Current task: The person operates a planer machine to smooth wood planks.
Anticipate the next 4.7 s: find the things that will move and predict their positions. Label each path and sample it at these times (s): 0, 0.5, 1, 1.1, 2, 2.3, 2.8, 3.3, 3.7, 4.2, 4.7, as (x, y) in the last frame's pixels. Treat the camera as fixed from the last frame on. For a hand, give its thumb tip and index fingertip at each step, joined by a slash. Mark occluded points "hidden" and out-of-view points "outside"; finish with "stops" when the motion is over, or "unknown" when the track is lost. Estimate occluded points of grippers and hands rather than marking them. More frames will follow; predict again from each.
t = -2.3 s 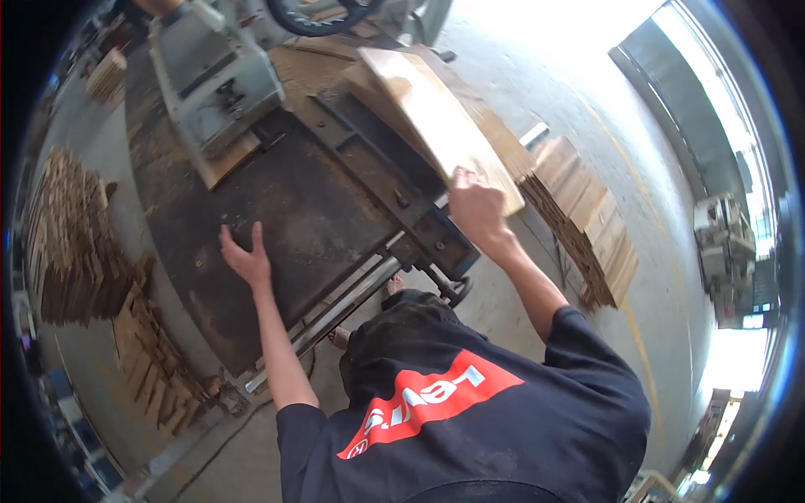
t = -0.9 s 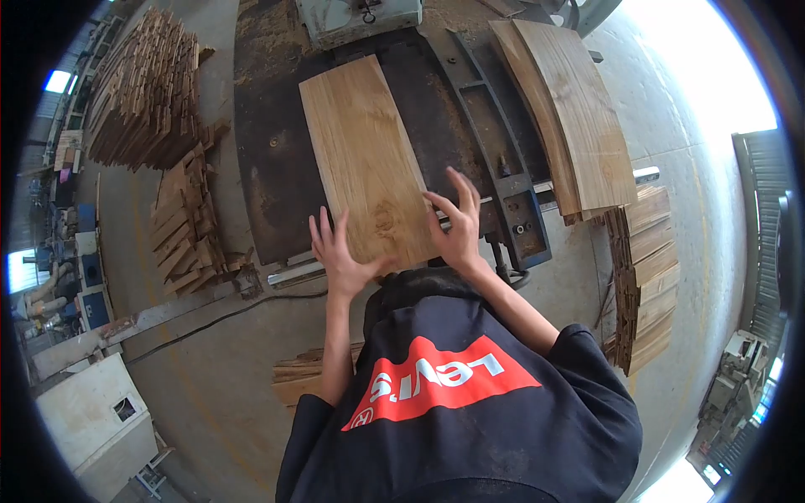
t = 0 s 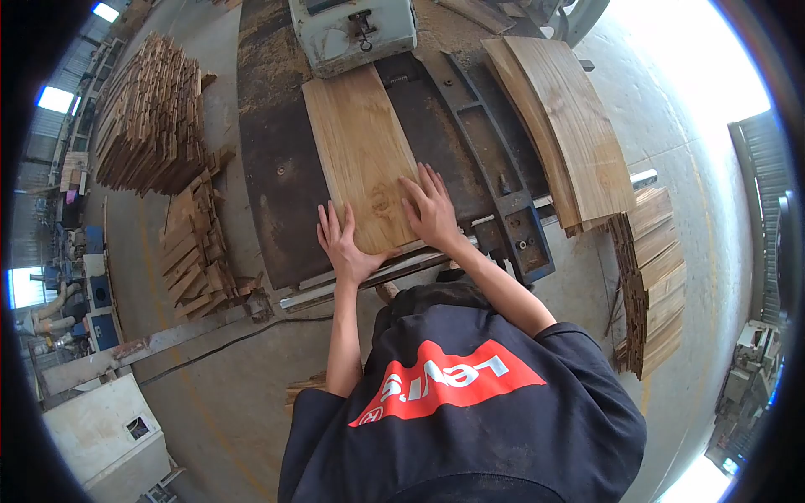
wide light wooden plank with a knot: (362, 157) (361, 141) (348, 99) (350, 99) (349, 85) (349, 85) (349, 85) (349, 85) (349, 85) hidden hidden
wide light wooden plank with wavy grain: (576, 123) (576, 123) (576, 123) (576, 123) (576, 123) (566, 122) (576, 110) (407, 177) (372, 180) (366, 163) (356, 143)
left hand: (398, 249)/(347, 202) (395, 229)/(346, 185) (381, 182)/(335, 143) (376, 172)/(334, 138) (358, 149)/(318, 131) (352, 146)/(317, 133) (376, 164)/(347, 144) (461, 303)/(405, 236) (408, 281)/(365, 236) (405, 266)/(357, 219) (398, 236)/(346, 190)
right hand: (408, 202)/(405, 178) (406, 174)/(404, 160) (394, 126)/(394, 117) (388, 121)/(390, 109) (562, 160)/(593, 151) (593, 172)/(627, 172) (622, 144)/(638, 160) (487, 198)/(493, 181) (439, 223)/(447, 192) (425, 209)/(430, 179) (414, 175)/(419, 149)

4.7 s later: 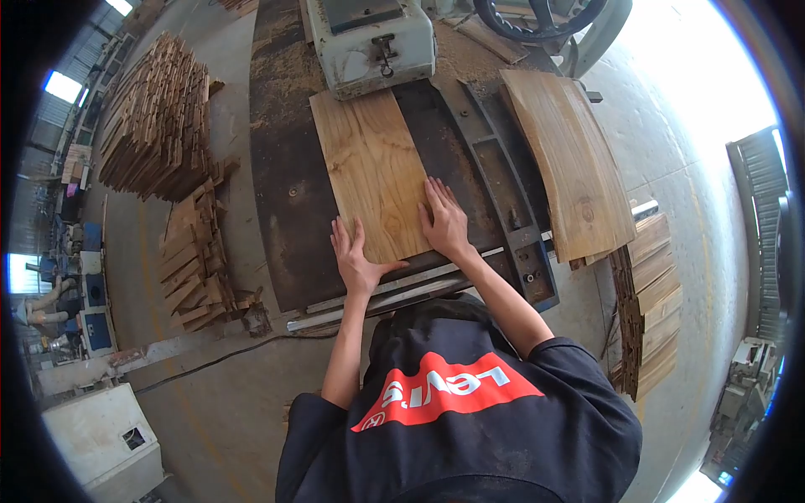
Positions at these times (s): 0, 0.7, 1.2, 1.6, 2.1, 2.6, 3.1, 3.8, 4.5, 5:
wide light wooden plank with wavy grain: (371, 174) (366, 141) (358, 135) (369, 123) (360, 121) (360, 121) (360, 121) hidden hidden hidden
wide wooden plank with uneven edge and round knot: (572, 161) (572, 161) (572, 161) (572, 161) (561, 151) (447, 230) (396, 219) (390, 194) (374, 146) (376, 135)
left hand: (404, 263)/(355, 216) (393, 228)/(346, 184) (384, 196)/(339, 163) (377, 184)/(327, 159) (371, 178)/(324, 158) (444, 342)/(395, 262) (434, 323)/(379, 264) (428, 286)/(377, 229) (408, 232)/(357, 172) (392, 190)/(345, 147)
right hand: (423, 204)/(428, 179) (411, 169)/(416, 152) (402, 144)/(406, 128) (515, 151)/(539, 126) (552, 186)/(562, 164) (480, 227)/(467, 220) (437, 219)/(440, 210) (427, 244)/(431, 216) (403, 179)/(406, 158) (393, 146)/(396, 124)

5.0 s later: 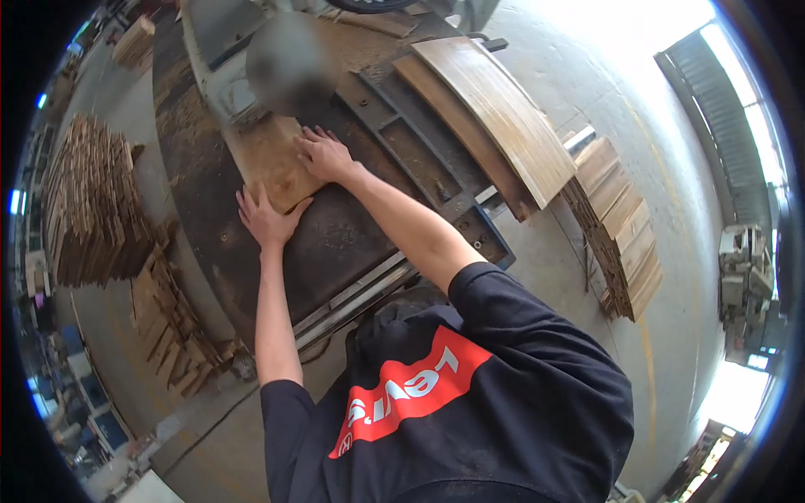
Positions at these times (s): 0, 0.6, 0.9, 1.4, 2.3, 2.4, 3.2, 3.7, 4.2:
wide wooden plank with uneven edge and round knot: (270, 157) (223, 169) (223, 169) (223, 169) (223, 169) (223, 169) hidden hidden hidden
wide pale straight-grained plank: (501, 116) (500, 108) (498, 107) (488, 123) (310, 235) (308, 231) (295, 214) (290, 202) (276, 180)
left hand: (312, 201)/(255, 175) (304, 225)/(257, 217) (303, 224)/(260, 217) (301, 226)/(260, 219) (376, 319)/(307, 285) (372, 312)/(305, 283) (364, 300)/(290, 261) (353, 287)/(281, 248) (339, 263)/(271, 225)
right hand: (301, 158)/(298, 136) (504, 153)/(518, 125) (515, 152)/(516, 126) (527, 156)/(528, 140) (369, 224)/(368, 209) (378, 210)/(375, 190) (362, 249)/(356, 217) (352, 236)/(347, 203) (335, 210)/(332, 180)

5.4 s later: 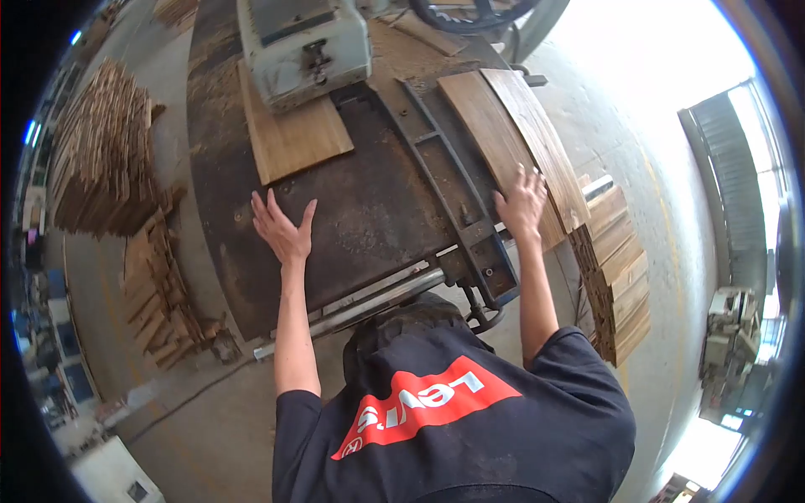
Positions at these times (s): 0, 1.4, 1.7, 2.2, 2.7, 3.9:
narrow dark brown plank: (506, 151) (359, 235) (349, 224) (347, 217) (320, 197) (331, 217)
left hand: (312, 202)/(268, 189) (426, 348)/(356, 281) (402, 318)/(351, 270) (407, 316)/(346, 265) (322, 252)/(278, 214) (356, 269)/(319, 258)
right hand: (499, 193)/(522, 164) (395, 258)/(385, 250) (424, 233)/(422, 223) (382, 274)/(396, 231) (394, 255)/(369, 200) (369, 274)/(366, 241)

